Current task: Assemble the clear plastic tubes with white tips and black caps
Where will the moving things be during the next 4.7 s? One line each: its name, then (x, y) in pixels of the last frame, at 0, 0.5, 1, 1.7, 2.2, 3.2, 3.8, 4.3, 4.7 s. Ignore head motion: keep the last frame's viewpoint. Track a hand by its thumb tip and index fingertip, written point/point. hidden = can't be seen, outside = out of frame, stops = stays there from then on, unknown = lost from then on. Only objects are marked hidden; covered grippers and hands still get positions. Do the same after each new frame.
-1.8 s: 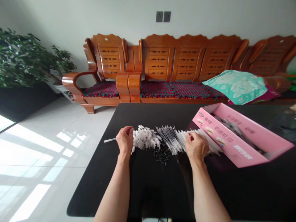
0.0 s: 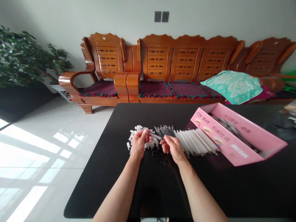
clear plastic pen tube: (152, 135) (151, 136) (151, 135) (150, 136) (150, 136) (151, 136) (150, 135) (145, 133) (145, 132)
right hand: (165, 135)/(161, 143) (161, 139)/(159, 146) (161, 139)/(159, 146) (160, 141)/(160, 145) (160, 140)/(159, 147) (160, 141)/(160, 145) stops

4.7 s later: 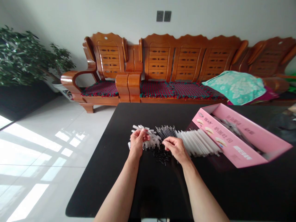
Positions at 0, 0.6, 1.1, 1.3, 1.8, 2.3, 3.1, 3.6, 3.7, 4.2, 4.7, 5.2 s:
clear plastic pen tube: (147, 132) (147, 132) (162, 143) (162, 145) (160, 143) (161, 143) (172, 136) (199, 136) (200, 135) hidden hidden hidden
white pen cap: (136, 127) (139, 127) (150, 131) (152, 133) (150, 133) (151, 133) (140, 129) (140, 128) (140, 128) (140, 131) hidden hidden
thin pen refill: (161, 141) (176, 134) hidden hidden hidden hidden hidden hidden hidden hidden hidden hidden
left hand: (146, 128)/(147, 131) (149, 130)/(152, 131) (151, 133)/(153, 127) (153, 133)/(156, 133) (152, 131)/(154, 132) (151, 131)/(153, 133) (143, 127)/(145, 128) (141, 129)/(140, 129) (141, 130)/(140, 129) (142, 131)/(142, 129) (141, 131)/(142, 129) (136, 129)/(136, 126)
right hand: (164, 142)/(164, 146) (177, 134)/(177, 136) (163, 143)/(160, 150) (161, 142)/(156, 149) (158, 143)/(160, 151) (158, 143)/(158, 150) (172, 135)/(168, 134) (196, 135)/(196, 133) (199, 136)/(200, 134) (199, 137)/(198, 137) (198, 136)/(197, 136) (184, 144)/(185, 143)

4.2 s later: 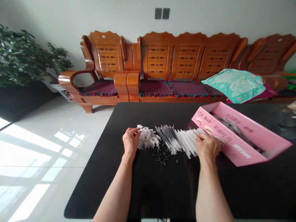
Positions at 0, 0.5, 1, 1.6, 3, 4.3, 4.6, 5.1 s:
left hand: (140, 131)/(141, 129) (140, 131)/(140, 129) (134, 128)/(135, 126) (154, 151)/(158, 146) (166, 160)/(167, 148) (157, 152)/(157, 142) (152, 149)/(151, 138) (151, 148)/(152, 137)
right hand: (198, 136)/(198, 136) (197, 135)/(196, 136) (183, 143)/(184, 142) (186, 156)/(184, 155) (183, 156)/(181, 158) (183, 157)/(181, 156) stops

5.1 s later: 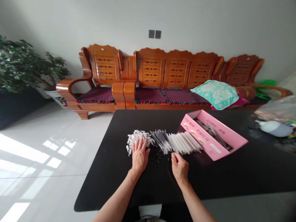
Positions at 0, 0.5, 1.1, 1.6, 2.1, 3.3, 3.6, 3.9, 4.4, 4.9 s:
clear plastic pen tube: hidden hidden hidden hidden hidden (157, 150) (155, 150) (169, 146) stops
left hand: (147, 149)/(147, 140) (147, 149)/(147, 140) (147, 149)/(147, 140) (147, 149)/(146, 140) (146, 149)/(146, 140) (146, 148)/(147, 143) (147, 149)/(148, 146) (152, 144)/(154, 145) (159, 139)/(155, 140) (156, 138)/(155, 139)
right hand: (173, 154)/(171, 154) (182, 150)/(182, 148) (178, 147)/(180, 148) (176, 146)/(178, 147) (173, 147)/(176, 147) (159, 152)/(159, 154) (157, 153)/(157, 154) (168, 150)/(168, 150) stops

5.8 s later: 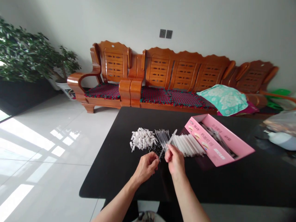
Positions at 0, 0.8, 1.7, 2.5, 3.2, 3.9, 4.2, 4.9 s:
clear plastic pen tube: (170, 141) (168, 141) (167, 143) (150, 151) (175, 150) (170, 147) (171, 149) (171, 150)
left hand: (159, 159)/(158, 162) (158, 157)/(157, 159) (159, 158)/(158, 154) (143, 144)/(148, 143) (154, 160)/(157, 157) (154, 150)/(154, 149) (154, 151)/(154, 149) (157, 151)/(155, 150)
right hand: (169, 144)/(167, 146) (166, 146)/(164, 149) (166, 146)/(164, 150) (149, 159)/(149, 166) (175, 155)/(175, 157) (168, 150)/(168, 148) (164, 149)/(165, 148) (162, 150)/(162, 150)

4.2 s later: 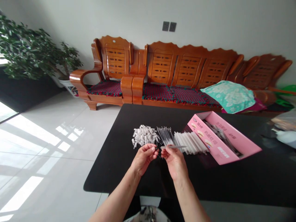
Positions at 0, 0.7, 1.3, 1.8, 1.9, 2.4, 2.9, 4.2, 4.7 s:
clear plastic pen tube: (173, 147) (174, 148) (173, 148) (173, 148) (172, 148) (171, 147) (171, 148) (165, 149) (164, 148)
left hand: (156, 148)/(156, 146) (159, 148)/(157, 147) (158, 146)/(158, 146) (159, 146)/(158, 148) (158, 144)/(157, 152) (158, 145)/(156, 153) (160, 148)/(156, 150) (157, 154)/(153, 160) (157, 158)/(156, 163)
right hand: (166, 147)/(167, 146) (164, 148)/(165, 148) (164, 148)/(165, 148) (164, 147)/(164, 148) (163, 147)/(164, 148) (161, 147)/(162, 149) (162, 147)/(162, 149) (158, 150)/(159, 154) (159, 150)/(160, 155)

